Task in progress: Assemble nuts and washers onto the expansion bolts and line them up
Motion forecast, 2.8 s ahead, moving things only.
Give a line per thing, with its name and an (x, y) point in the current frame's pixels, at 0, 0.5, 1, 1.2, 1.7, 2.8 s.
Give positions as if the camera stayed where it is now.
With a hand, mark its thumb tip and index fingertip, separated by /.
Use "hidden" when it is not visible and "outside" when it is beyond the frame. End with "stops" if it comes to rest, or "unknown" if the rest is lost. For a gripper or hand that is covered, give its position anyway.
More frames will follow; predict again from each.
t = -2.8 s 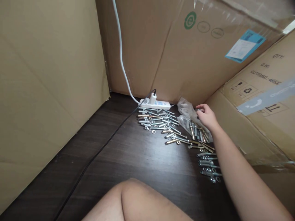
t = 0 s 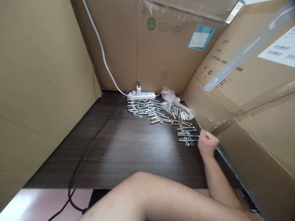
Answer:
silver threaded bolt: (193, 141) (193, 141) (193, 141) (193, 141) (193, 141) (169, 140)
silver expansion sleeve: (183, 141) (183, 141) (183, 141) (183, 141) (184, 140) (161, 139)
silver flat washer: (192, 144) (192, 144) (192, 144) (192, 144) (192, 144) (169, 144)
silver hex nut: (188, 144) (188, 144) (188, 144) (188, 144) (188, 144) (165, 142)
right hand: (203, 131)/(207, 141) (204, 131)/(208, 141) (206, 131)/(209, 141) (207, 131)/(210, 141) (201, 138)/(202, 141) (174, 145)/(173, 145)

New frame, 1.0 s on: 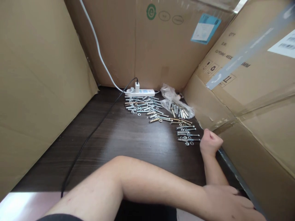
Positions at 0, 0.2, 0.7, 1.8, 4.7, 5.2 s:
silver threaded bolt: (194, 140) (194, 140) (194, 140) (169, 140) (156, 124) (155, 123)
silver expansion sleeve: (182, 139) (182, 139) (183, 139) (160, 139) (138, 136) (138, 136)
silver flat washer: (192, 143) (192, 143) (192, 143) (168, 143) (154, 141) (154, 141)
silver hex nut: (187, 143) (187, 143) (187, 143) (165, 141) (150, 139) (150, 139)
right hand: (207, 130)/(210, 141) (207, 130)/(211, 141) (201, 138)/(202, 140) (173, 145)/(172, 144) (160, 122)/(160, 124) (160, 122)/(160, 124)

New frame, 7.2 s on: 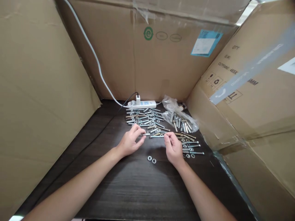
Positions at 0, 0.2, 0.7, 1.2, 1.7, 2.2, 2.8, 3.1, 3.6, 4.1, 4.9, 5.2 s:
silver threaded bolt: (158, 137) (157, 137) (156, 138) (156, 140) (153, 143) (153, 144) (149, 138) (148, 138) (148, 143) (149, 144) (148, 145) (148, 146)
silver expansion sleeve: (145, 134) (144, 137) (147, 140) (147, 140) hidden hidden hidden hidden (147, 141) (148, 143) stops
silver flat washer: (154, 161) (154, 161) (154, 161) (154, 161) (154, 161) (154, 161) (154, 161) (153, 160) (155, 161) (154, 159) (149, 159) (149, 156)
left hand: (144, 136)/(145, 134) (145, 139)/(146, 136) (150, 142)/(148, 141) (150, 142)/(147, 142) (153, 149)/(149, 148) (150, 148)/(150, 149) (146, 144)/(151, 144) (145, 144)/(149, 146) (145, 144)/(149, 140) (145, 145)/(150, 140) (144, 145)/(147, 142) (145, 146)/(148, 143)
right hand: (165, 137)/(164, 140) (166, 137)/(164, 140) (163, 138)/(163, 142) (162, 139)/(168, 148) (154, 145)/(153, 153) (151, 149)/(151, 151) (156, 160)/(152, 156) (155, 160)/(150, 158) (157, 164)/(157, 158) (156, 163)/(154, 160) (149, 162)/(152, 162) (149, 158)/(152, 159)

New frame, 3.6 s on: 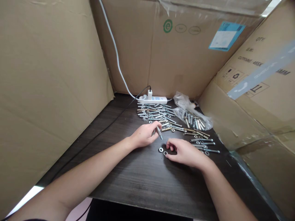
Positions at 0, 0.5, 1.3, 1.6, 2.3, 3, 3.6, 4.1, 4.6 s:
silver expansion sleeve: (159, 131) (159, 133) (158, 134) (159, 135) (159, 136) (160, 139) stops
silver flat washer: (165, 153) (165, 151) (161, 149) (161, 145) stops
left hand: (156, 134)/(160, 131) (157, 135)/(161, 131) (155, 135)/(159, 133) (156, 136)/(159, 134) (157, 138)/(158, 136) (159, 142)/(159, 140) stops
right hand: (168, 156)/(168, 150) (167, 154)/(165, 151) (161, 152)/(163, 152) (161, 147)/(163, 148) (161, 146)/(165, 147) (160, 147)/(162, 149) (160, 147)/(161, 150) (160, 145)/(164, 153) (160, 143)/(163, 153)

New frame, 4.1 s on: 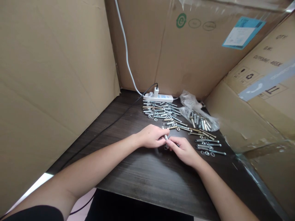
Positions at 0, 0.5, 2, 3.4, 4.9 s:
silver expansion sleeve: (166, 137) (166, 137) (166, 132) hidden (161, 133)
left hand: (165, 141)/(164, 140) (165, 139)/(164, 138) (166, 134)/(165, 131) (169, 143)/(171, 138) (163, 136)/(163, 135)
right hand: (166, 142)/(169, 150) (166, 140)/(168, 150) (169, 139)/(172, 149) (170, 137)/(170, 145) (168, 151)/(168, 150)

